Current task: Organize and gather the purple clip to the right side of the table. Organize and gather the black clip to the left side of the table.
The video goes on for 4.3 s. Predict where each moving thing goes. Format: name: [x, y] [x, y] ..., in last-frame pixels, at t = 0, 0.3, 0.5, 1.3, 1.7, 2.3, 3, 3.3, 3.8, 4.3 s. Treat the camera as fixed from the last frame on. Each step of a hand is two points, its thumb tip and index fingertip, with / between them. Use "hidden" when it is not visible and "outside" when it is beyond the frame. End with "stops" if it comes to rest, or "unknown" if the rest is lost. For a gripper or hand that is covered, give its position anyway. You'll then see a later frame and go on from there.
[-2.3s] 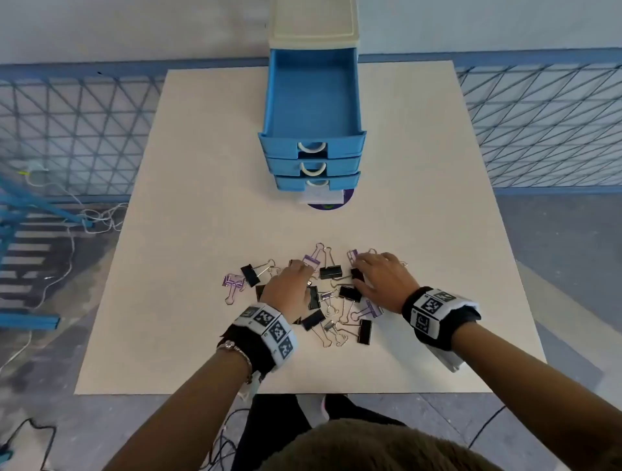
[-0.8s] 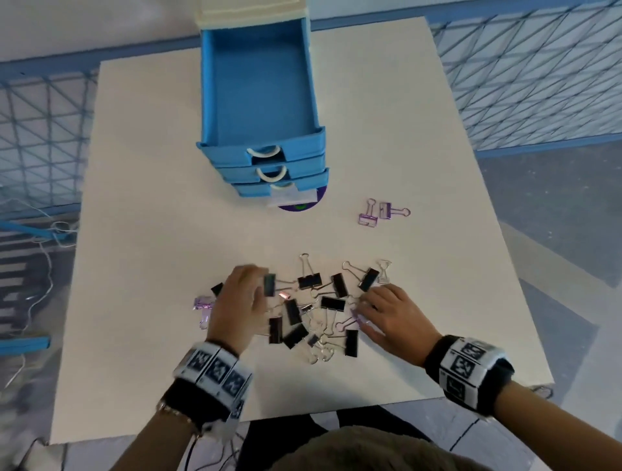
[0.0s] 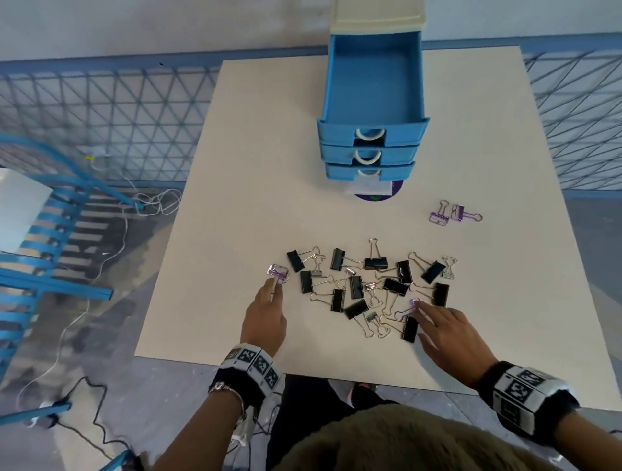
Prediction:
purple binder clip: [439, 218] [439, 218] [439, 218] [439, 218] [450, 212] [469, 214] [469, 214] [469, 214] hidden hidden
purple binder clip: [460, 213] [460, 213] [460, 213] [460, 213] [465, 205] [478, 204] stops
purple binder clip: [278, 273] [251, 290] [244, 273] [414, 227] [454, 228] [466, 229] [466, 229] [466, 229] hidden hidden
purple binder clip: [412, 307] [437, 323] [464, 326] [473, 231] [481, 227] [493, 221] [493, 221] [493, 221] hidden hidden
black binder clip: [432, 272] [432, 272] [432, 272] [432, 272] [432, 272] [432, 272] [428, 281] [357, 237] [229, 263] [221, 255]
black binder clip: [440, 294] [440, 294] [440, 294] [440, 294] [440, 294] [440, 294] [444, 301] [408, 245] [262, 237] [256, 242]
black binder clip: [410, 329] [423, 352] stops
left hand: [276, 314]/[277, 287] [248, 336]/[250, 311] [240, 308]/[240, 287] [403, 240]/[414, 220] [436, 236]/[454, 221] [434, 244]/[447, 231] [430, 283]/[440, 268] [361, 242]/[360, 227] [232, 267]/[231, 256] [273, 284]/[280, 262]
right hand: [428, 349]/[420, 318] [448, 347]/[439, 337] [472, 354]/[467, 335] [468, 260]/[472, 229] [470, 246]/[467, 216] [463, 275]/[457, 262] [447, 318]/[444, 306] [408, 258]/[407, 251] [268, 242]/[263, 240] [326, 250]/[314, 241]

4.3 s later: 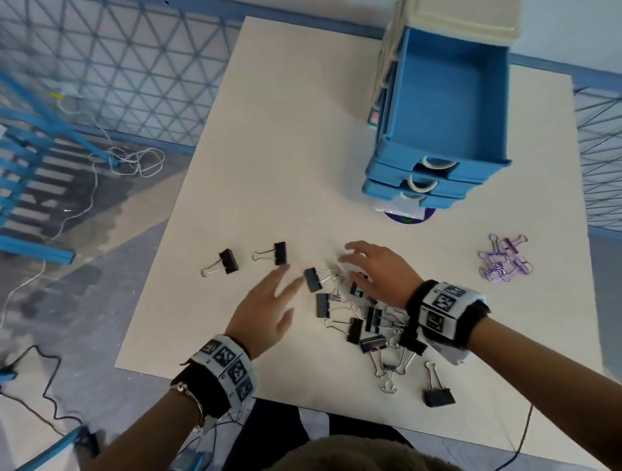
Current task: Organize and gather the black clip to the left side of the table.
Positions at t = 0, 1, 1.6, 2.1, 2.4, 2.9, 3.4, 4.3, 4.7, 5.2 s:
black binder clip: [313, 280] [235, 300] [232, 288] stops
black binder clip: [323, 305] [248, 320] [247, 304] stops
black binder clip: [359, 286] [298, 248] [284, 262] stops
black binder clip: [399, 294] [399, 294] [399, 294] [399, 295] [402, 293] [377, 254] [301, 255] stops
black binder clip: [433, 322] [433, 322] [433, 322] [433, 322] [433, 322] [433, 322] [433, 322] [433, 322] [433, 322] [417, 318]
black binder clip: [413, 345] [413, 345] [413, 345] [413, 345] [413, 345] [413, 345] [413, 345] [413, 345] [421, 346] [404, 327]
black binder clip: [373, 320] [373, 320] [373, 320] [374, 320] [372, 320] [302, 324] [274, 295] [280, 300] stops
black binder clip: [355, 330] [355, 330] [355, 330] [357, 331] [361, 331] [290, 333] [266, 308] stops
black binder clip: [438, 397] [438, 397] [438, 397] [438, 397] [438, 397] [438, 397] [438, 397] [444, 376] [446, 328] [417, 314]
left hand: [291, 309]/[299, 282] [243, 350]/[248, 318] [316, 327]/[322, 309] [367, 368]/[371, 338] [380, 363]/[370, 338] [308, 348]/[302, 339] [286, 337]/[277, 303] [372, 379]/[380, 352] [412, 364]/[421, 335] [394, 385]/[405, 358]
right hand: [353, 277]/[340, 263] [302, 280]/[298, 255] [407, 305]/[398, 284] [398, 333]/[388, 307] [399, 330]/[395, 310] [369, 287]/[371, 254] [307, 277]/[304, 246] [441, 393]/[442, 377] [444, 335]/[436, 312] [422, 319]/[410, 306]

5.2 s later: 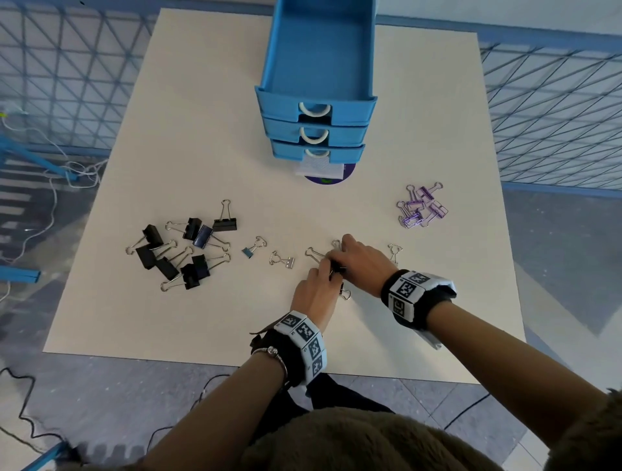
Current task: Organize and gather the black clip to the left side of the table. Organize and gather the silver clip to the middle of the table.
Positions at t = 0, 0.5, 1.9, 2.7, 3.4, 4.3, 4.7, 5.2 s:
black binder clip: [224, 224] [224, 224] [224, 224] [206, 224] stops
black binder clip: [323, 277] [301, 258] hidden hidden hidden hidden hidden hidden
small silver binder clip: [395, 253] [395, 253] [395, 253] [395, 253] [395, 253] [349, 263] [330, 267] [332, 264]
small silver binder clip: [284, 260] [284, 260] [284, 260] [284, 260] [284, 260] [304, 273] [311, 267] [310, 268]
small silver binder clip: [316, 324] [316, 324] [316, 324] [316, 324] [316, 324] [332, 314] [339, 309] [324, 299]
left hand: [321, 334]/[330, 308] [301, 267]/[300, 253] [177, 247]/[169, 231] [175, 248]/[167, 228] [276, 280]/[265, 240] [314, 291]/[309, 262] [318, 310]/[320, 269] [307, 306]/[301, 270]
right hand: [342, 268]/[332, 259] [328, 265]/[318, 249] [205, 254]/[197, 226] [191, 276]/[190, 229] [318, 308]/[347, 249] [313, 296]/[323, 271] [333, 314]/[338, 268] [338, 350]/[332, 301]

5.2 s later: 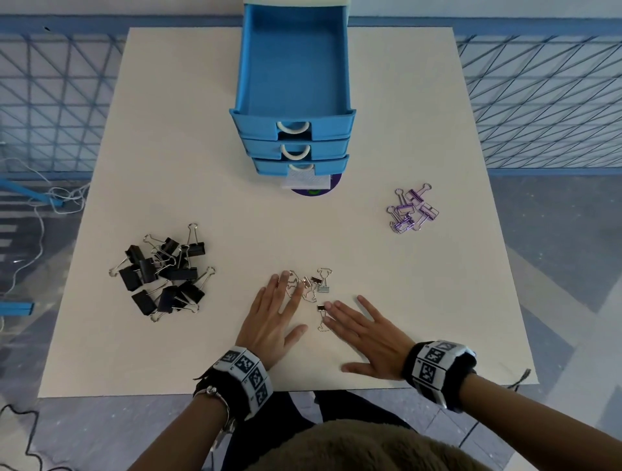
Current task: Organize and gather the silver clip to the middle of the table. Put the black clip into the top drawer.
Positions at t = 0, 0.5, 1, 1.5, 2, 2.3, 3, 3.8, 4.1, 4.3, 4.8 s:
small silver binder clip: [322, 314] [319, 309] [315, 303] [312, 298] stops
left hand: [304, 323]/[296, 286] [328, 300]/[319, 269] [398, 238]/[402, 206] [390, 307]/[397, 269] [357, 297]/[363, 256] [220, 285]/[217, 251] [137, 291]/[130, 261] [162, 287]/[154, 264] [147, 285]/[133, 267] [160, 308]/[147, 287] [173, 311]/[168, 291]
right hand: [340, 366]/[330, 315] [362, 277]/[366, 243] [407, 215]/[403, 192] [411, 275]/[405, 261] [379, 276]/[380, 255] [298, 284]/[295, 275] [169, 286]/[168, 260] [184, 275]/[177, 264] [182, 277]/[184, 268] [194, 281]/[198, 272] [203, 307]/[188, 277]

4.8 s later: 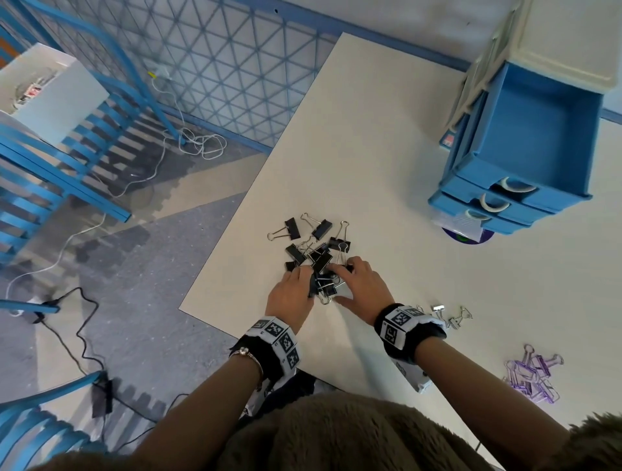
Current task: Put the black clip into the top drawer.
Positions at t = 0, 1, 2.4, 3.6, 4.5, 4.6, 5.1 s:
left hand: [311, 291]/[311, 271] [284, 289]/[274, 268] [530, 145]/[509, 114] [299, 299]/[293, 254] [310, 270]/[314, 243] [311, 268]/[314, 246] [307, 273]/[307, 260]
right hand: [334, 298]/[329, 266] [333, 301]/[335, 276] [525, 224]/[521, 214] [317, 291]/[314, 266] [348, 301]/[341, 280] [349, 301]/[341, 279] [350, 298]/[350, 289]

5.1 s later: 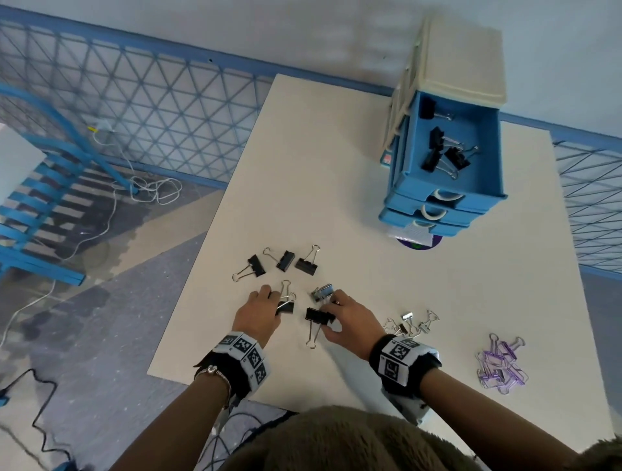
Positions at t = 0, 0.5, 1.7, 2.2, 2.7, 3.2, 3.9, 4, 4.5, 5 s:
black binder clip: [306, 266] [306, 266] [306, 266] [306, 266] [302, 267] [325, 289] hidden hidden hidden hidden
black binder clip: [285, 260] [285, 260] [285, 260] [285, 260] [286, 260] [295, 265] [304, 292] [310, 283] [465, 139] hidden
left hand: [278, 307]/[276, 294] [367, 228]/[359, 211] [243, 288]/[243, 265] [265, 281]/[258, 254] [275, 276]/[280, 245] [283, 274]/[301, 256] [302, 304]/[312, 278] [311, 295]/[317, 269] [469, 155]/[482, 117] [457, 171]/[465, 142]
right hand: [323, 325]/[322, 315] [458, 167]/[462, 162] [313, 307]/[318, 274] [326, 299]/[326, 281] [303, 273]/[305, 258] [326, 291]/[319, 279] [470, 151]/[474, 123] [488, 175]/[489, 153] [516, 388]/[516, 369] [456, 374]/[456, 337]

